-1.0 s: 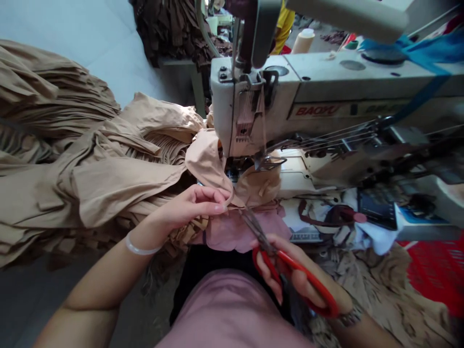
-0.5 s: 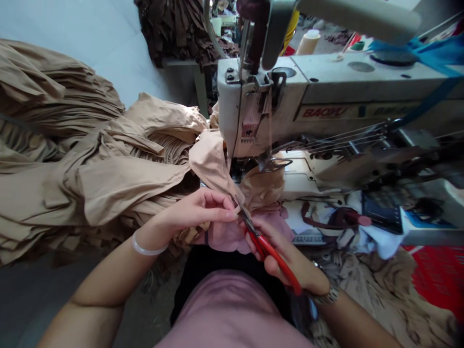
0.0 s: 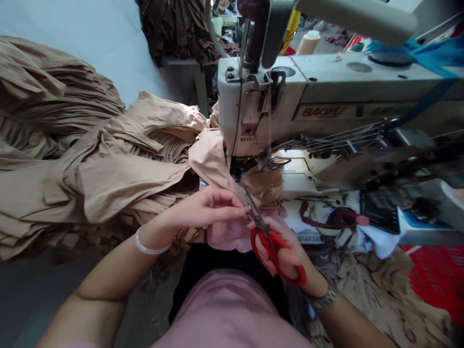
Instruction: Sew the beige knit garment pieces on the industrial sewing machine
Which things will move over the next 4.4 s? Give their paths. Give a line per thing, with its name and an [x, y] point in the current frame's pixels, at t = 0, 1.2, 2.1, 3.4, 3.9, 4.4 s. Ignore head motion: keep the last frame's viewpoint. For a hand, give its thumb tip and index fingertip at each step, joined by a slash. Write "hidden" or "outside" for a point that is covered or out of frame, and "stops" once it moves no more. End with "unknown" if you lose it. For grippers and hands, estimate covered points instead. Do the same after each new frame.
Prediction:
red-handled scissors: [268, 240] [266, 236] [246, 222] stops
beige knit garment piece: [218, 170] [218, 169] [217, 165] [217, 163] stops
left hand: [246, 214]/[245, 219] [244, 213]/[239, 219] [224, 195]/[234, 185] [227, 194]/[236, 181] [227, 195]/[236, 181] [227, 190]/[234, 177]
right hand: [296, 259]/[252, 228] [256, 260]/[251, 216] [263, 198]/[248, 184] [245, 201]/[237, 184] [242, 202]/[237, 184] [239, 193]/[237, 177]

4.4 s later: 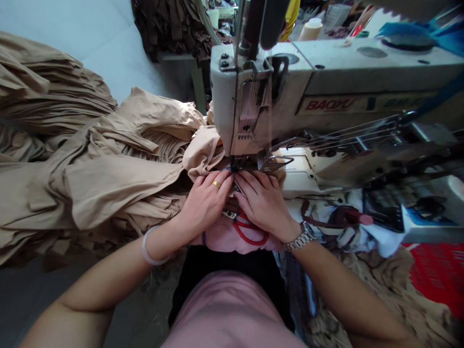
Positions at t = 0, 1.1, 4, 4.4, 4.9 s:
beige knit garment piece: [112, 187] [112, 187] [216, 156] [203, 148] [211, 160]
left hand: [225, 190]/[233, 177] [224, 184]/[233, 177] [161, 156]/[154, 160] [151, 122]/[149, 123] [219, 195]/[231, 185]
right hand: [238, 194]/[235, 177] [246, 185]/[234, 176] [351, 194]/[329, 185] [256, 200]/[251, 194] [263, 195]/[254, 185]

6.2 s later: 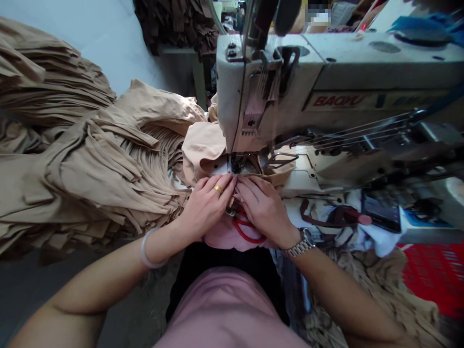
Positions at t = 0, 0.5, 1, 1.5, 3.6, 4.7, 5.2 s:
beige knit garment piece: hidden hidden hidden hidden [205, 145] [215, 149] [217, 152]
left hand: [227, 194]/[236, 179] [225, 189]/[233, 174] [228, 191]/[234, 183] [233, 186]/[235, 175] [156, 167]/[166, 161] [179, 155]/[191, 142] [222, 194]/[233, 181]
right hand: [239, 198]/[234, 182] [239, 189]/[236, 173] [240, 190]/[234, 183] [243, 183]/[234, 173] unknown

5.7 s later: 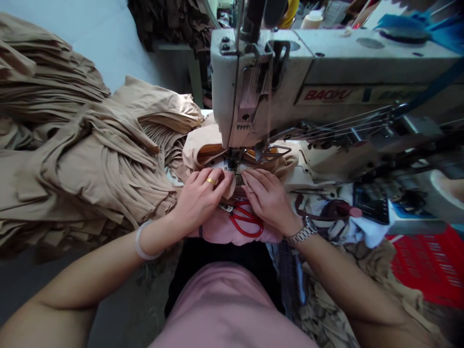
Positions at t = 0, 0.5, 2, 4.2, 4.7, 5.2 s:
beige knit garment piece: hidden hidden hidden hidden [248, 158] [206, 144]
left hand: [222, 188]/[231, 174] [226, 189]/[233, 177] [230, 181]/[232, 173] unknown
right hand: [245, 189]/[239, 175] [241, 194]/[234, 180] [239, 180]/[231, 172] unknown

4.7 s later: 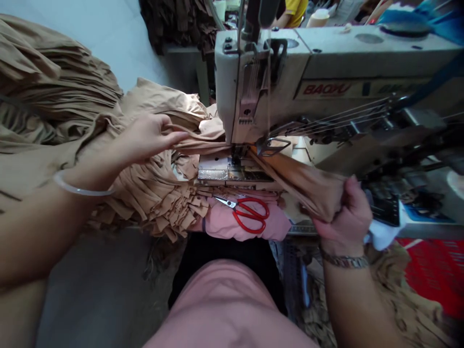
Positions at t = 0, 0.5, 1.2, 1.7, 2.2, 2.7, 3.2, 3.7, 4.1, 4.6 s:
beige knit garment piece: [250, 155] [210, 140] [213, 159] [210, 153] [211, 151] [212, 151] [212, 150] stops
left hand: [183, 131]/[173, 133] [180, 134]/[179, 142] [218, 182]/[219, 183] [224, 184]/[232, 173] [229, 184]/[234, 172] [227, 184]/[235, 171] [227, 183]/[235, 170] [226, 178]/[234, 167] [228, 184]/[235, 177] [233, 177]/[235, 169]
right hand: [347, 178]/[329, 176] [284, 181]/[273, 173] [253, 183]/[243, 169] [247, 187]/[243, 172] [240, 189]/[237, 172] [242, 190]/[237, 172] [242, 189]/[236, 173] [239, 181]/[236, 166] [243, 184]/[235, 177] [242, 177]/[236, 167]

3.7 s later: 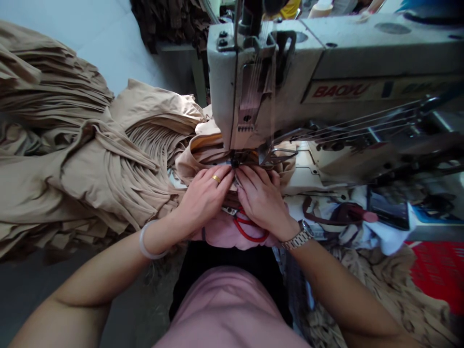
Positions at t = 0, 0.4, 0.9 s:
left hand: [225, 185]/[233, 173] [228, 192]/[235, 184] [232, 184]/[235, 175]
right hand: [240, 188]/[235, 171] [244, 191]/[235, 184] [243, 183]/[235, 173]

